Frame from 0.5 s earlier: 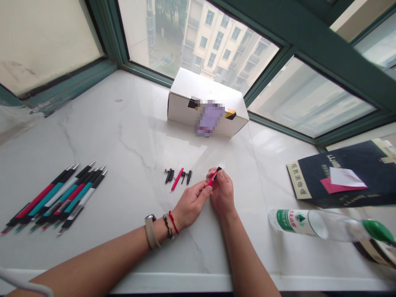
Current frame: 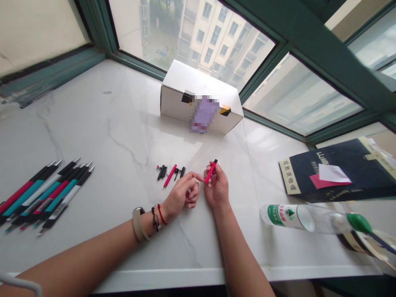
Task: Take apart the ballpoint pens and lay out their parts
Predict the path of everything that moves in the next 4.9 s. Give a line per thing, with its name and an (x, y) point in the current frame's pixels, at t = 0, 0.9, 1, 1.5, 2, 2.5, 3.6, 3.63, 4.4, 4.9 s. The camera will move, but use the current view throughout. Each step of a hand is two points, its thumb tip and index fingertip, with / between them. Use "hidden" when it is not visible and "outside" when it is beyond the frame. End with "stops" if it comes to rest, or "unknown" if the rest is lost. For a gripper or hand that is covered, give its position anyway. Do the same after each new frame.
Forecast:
red pen barrel with black clip: (211, 172) (206, 183) (199, 187) (197, 186) (201, 175) (200, 176) (198, 175) (198, 176) (195, 177) (208, 175)
left hand: (198, 179)/(203, 182) (171, 160)/(191, 163) (172, 160)/(191, 163) (185, 169)/(196, 169) (206, 217)/(211, 218) (208, 211)/(201, 221) (207, 204)/(207, 214) (207, 204)/(207, 214) (205, 202)/(205, 211) (200, 180)/(201, 186)
right hand: (218, 165)/(212, 163) (198, 180)/(199, 178) (191, 184)/(191, 180) (187, 185)/(187, 186) (196, 174)/(196, 178) (196, 175)/(193, 172) (191, 174)/(193, 174) (191, 174)/(193, 173) (190, 176)/(188, 174) (217, 163)/(209, 163)

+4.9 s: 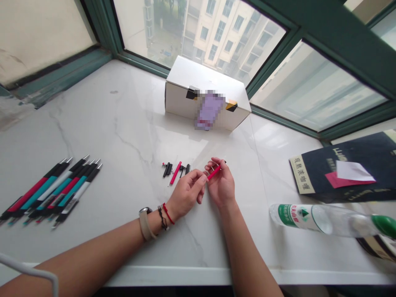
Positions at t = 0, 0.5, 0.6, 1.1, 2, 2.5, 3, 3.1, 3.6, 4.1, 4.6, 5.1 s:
red pen barrel with black clip: (214, 172) (210, 172) (210, 171) (205, 172) (191, 168) (190, 168) (188, 168) (188, 168) (187, 166) (187, 166) (176, 158) (186, 164)
left hand: (206, 177)/(207, 184) (208, 177)/(211, 180) (208, 177)/(210, 177) (209, 181)/(209, 166) (195, 169)/(197, 168) (193, 166)/(194, 168) (191, 165)/(191, 169) (192, 166)/(192, 169) (190, 162)/(189, 169) (189, 162)/(190, 168) (177, 152)/(182, 160) (185, 155)/(193, 165)
right hand: (224, 160)/(215, 160) (224, 163)/(210, 158) (231, 162)/(216, 160) (215, 164)/(209, 170) (207, 166)/(203, 181) (207, 169)/(203, 176) (207, 170)/(201, 178) (207, 170)/(201, 183) (204, 173)/(201, 175) (205, 173)/(202, 177) (221, 166)/(216, 175) (205, 170)/(203, 171)

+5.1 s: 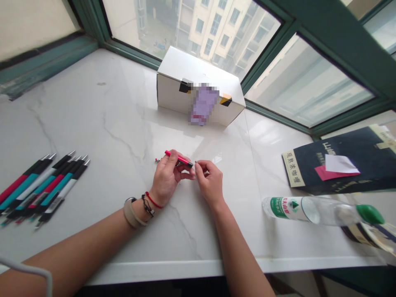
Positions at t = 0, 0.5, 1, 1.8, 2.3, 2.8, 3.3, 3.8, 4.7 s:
red pen barrel with black clip: (179, 158) (202, 188) (201, 188) (200, 188) (200, 188) (199, 190) (193, 182) (197, 186) (209, 226)
small pen push button: (195, 164) (191, 164) (189, 163) (187, 166) stops
tiny pen spring: hidden hidden hidden hidden hidden (148, 144) (150, 142) (191, 134) (174, 183)
left hand: (177, 150)/(185, 160) (208, 186)/(210, 193) (207, 184)/(208, 193) (207, 183)/(206, 193) (206, 185)/(206, 194) (206, 188)/(204, 199) (199, 176)/(199, 188) (204, 182)/(203, 192) (216, 237)/(211, 245)
right hand: (199, 165)/(196, 166) (195, 166)/(192, 162) (195, 164)/(192, 159) (194, 166)/(187, 165) (195, 164)/(191, 160) (162, 146)/(160, 142) (152, 141)/(152, 142) (193, 136)/(194, 139) (179, 181)/(177, 183)

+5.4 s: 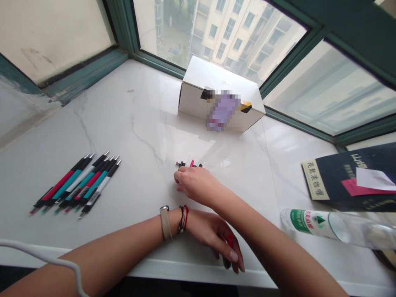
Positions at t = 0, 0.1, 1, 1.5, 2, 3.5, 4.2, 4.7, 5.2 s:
red pen barrel with black clip: (229, 245) (230, 239) (230, 236) (228, 245) (231, 238) (221, 177) (223, 185) (222, 189) (226, 184)
left hand: (240, 262)/(244, 277) (241, 257)/(248, 270) (242, 250)/(246, 261) (237, 262)/(248, 275) (241, 248)/(250, 258) (224, 180)/(221, 180) (225, 184)/(220, 196) (227, 181)/(217, 196) (225, 187)/(217, 200)
right hand: (180, 186)/(180, 185) (181, 186)/(180, 185) (183, 186)/(181, 181) (195, 199)/(196, 197) (214, 180)/(212, 177) (236, 171)/(231, 187) (227, 179)/(230, 192) (229, 180)/(230, 194) (236, 173)/(236, 187)

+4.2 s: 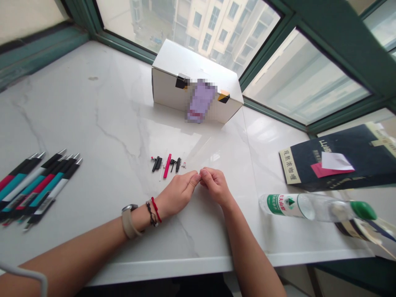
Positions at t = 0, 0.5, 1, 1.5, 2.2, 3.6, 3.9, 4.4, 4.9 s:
red pen barrel with black clip: (200, 177) (199, 181) (203, 176) (201, 175) (202, 176) (200, 177) (201, 177) (193, 214) outside
left hand: (201, 176)/(198, 189) (203, 173)/(193, 189) (201, 180)/(194, 193) (199, 173)/(193, 188) (203, 176)/(200, 190) (201, 179)/(196, 189) (201, 184)/(200, 186) (191, 219)/(183, 231) outside
right hand: (203, 171)/(207, 184) (204, 172)/(207, 186) (213, 164)/(215, 178) (213, 165)/(211, 178) (208, 168)/(207, 181) (207, 166)/(211, 182) (209, 167)/(211, 183) (206, 205)/(204, 224) (185, 290)/(181, 292)

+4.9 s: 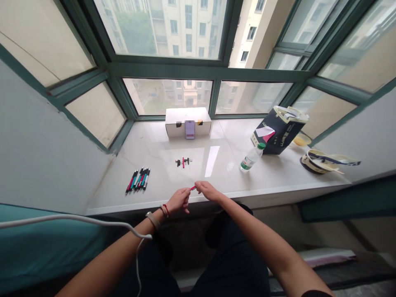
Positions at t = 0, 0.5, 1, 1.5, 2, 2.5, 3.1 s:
red pen barrel with black clip: (192, 188) (188, 185) (189, 186) (190, 184) (189, 179) stops
left hand: (191, 188)/(188, 196) (187, 188)/(187, 188) (188, 188)/(186, 193) (190, 187)/(186, 193) (191, 184)/(192, 185) stops
right hand: (195, 182)/(197, 191) (192, 182)/(196, 187) (190, 180)/(194, 189) (192, 181)/(193, 188) (199, 174)/(192, 178) (193, 176)/(188, 181) (195, 175)/(192, 179)

